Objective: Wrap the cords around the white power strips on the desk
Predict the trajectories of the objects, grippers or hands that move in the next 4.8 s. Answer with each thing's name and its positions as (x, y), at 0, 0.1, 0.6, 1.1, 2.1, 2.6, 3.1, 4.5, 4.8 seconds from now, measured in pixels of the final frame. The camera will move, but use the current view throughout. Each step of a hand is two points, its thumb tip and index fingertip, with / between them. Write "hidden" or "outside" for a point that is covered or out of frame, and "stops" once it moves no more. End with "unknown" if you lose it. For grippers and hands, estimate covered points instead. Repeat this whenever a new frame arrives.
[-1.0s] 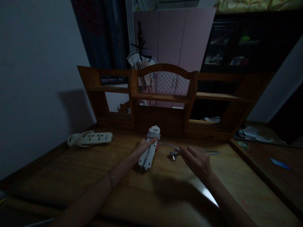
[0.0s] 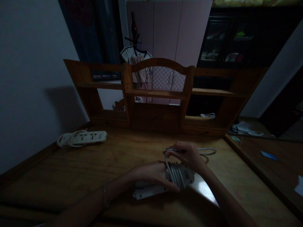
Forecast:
white power strip with grey cord: (166, 180) (166, 181) (160, 167) (150, 147) (144, 140) (142, 140) hidden (151, 149) (151, 149)
left hand: (178, 190)/(177, 179) (178, 192)/(180, 181) (171, 166)/(174, 157) (158, 139)/(159, 142) (150, 132)/(147, 132) (145, 130)/(146, 133) unknown
right hand: (169, 153)/(168, 153) (171, 154)/(170, 154) (174, 153)/(172, 156) (170, 148)/(169, 152) (174, 147)/(174, 148) (187, 137)/(173, 142) (171, 166)/(166, 166) (168, 151)/(164, 144) (168, 151)/(167, 151)

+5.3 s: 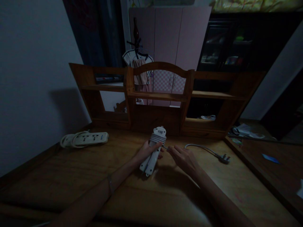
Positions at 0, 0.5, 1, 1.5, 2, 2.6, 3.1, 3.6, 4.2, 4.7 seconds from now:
white power strip with grey cord: (153, 151) (159, 149) (159, 148) (153, 135) (164, 144) (182, 177) (163, 143) (153, 145) (160, 150) (167, 149)
left hand: (161, 143)/(161, 144) (164, 155)/(165, 146) (164, 148)/(164, 151) (156, 143)/(152, 136) (158, 153)/(159, 143) (171, 168)/(177, 162) (165, 153)/(161, 140) unknown
right hand: (170, 153)/(169, 153) (175, 148)/(175, 150) (174, 148)/(175, 149) (176, 146)/(178, 147) (174, 152)/(174, 152) (179, 150)/(189, 152) (178, 144)/(180, 153) (173, 151)/(176, 153) (173, 156)/(175, 158) (172, 157)/(176, 159)

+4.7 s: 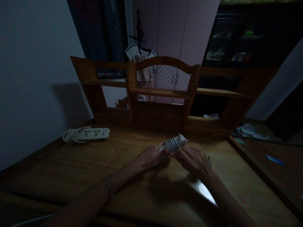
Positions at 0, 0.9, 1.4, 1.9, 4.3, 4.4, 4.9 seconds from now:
white power strip with grey cord: (169, 147) (170, 155) (186, 181) (170, 147) (162, 144) (160, 144) (159, 143)
left hand: (169, 151)/(170, 150) (170, 165)/(168, 152) (176, 184)/(177, 168) (172, 160)/(167, 143) unknown
right hand: (175, 155)/(179, 157) (171, 159)/(178, 157) (175, 155)/(186, 164) (174, 147)/(176, 154) (170, 151)/(169, 143) (170, 153)/(169, 143) (172, 151)/(171, 142)

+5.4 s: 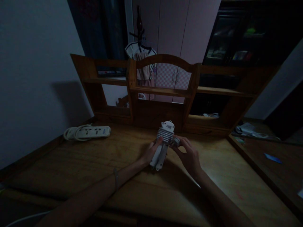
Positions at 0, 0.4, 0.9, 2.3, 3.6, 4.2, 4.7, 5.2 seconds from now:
white power strip with grey cord: (162, 145) (168, 150) (172, 145) (174, 145) (196, 145) stops
left hand: (161, 138)/(166, 146) (165, 141)/(176, 150) (166, 143)/(172, 143) (167, 142)/(169, 137) (168, 146)/(169, 152) stops
right hand: (174, 147)/(173, 137) (175, 143)/(180, 131) (167, 150)/(183, 129) (172, 153)/(180, 130) (192, 140)/(198, 135) (192, 141)/(196, 136) (202, 132)/(210, 132) (202, 135)/(209, 131)

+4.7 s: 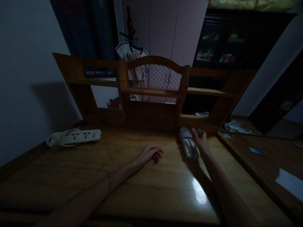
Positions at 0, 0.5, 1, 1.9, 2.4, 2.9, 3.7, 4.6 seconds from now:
right hand: (193, 131)/(200, 130) (193, 133)/(200, 129) (188, 134)/(194, 131) (180, 140)/(184, 130) (180, 141)/(185, 130) (185, 136)/(192, 125) (188, 135)/(186, 130) (189, 133)/(187, 129)

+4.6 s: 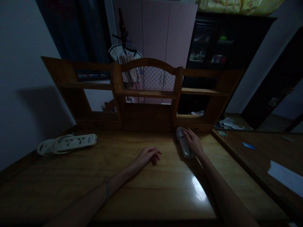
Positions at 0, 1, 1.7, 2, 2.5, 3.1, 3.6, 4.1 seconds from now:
right hand: (185, 133)/(183, 129) (179, 139)/(180, 128) (179, 138)/(181, 128) (179, 138)/(182, 129) (179, 138)/(182, 129) (179, 138)/(181, 129) (179, 138)/(181, 129) (175, 137)/(175, 127)

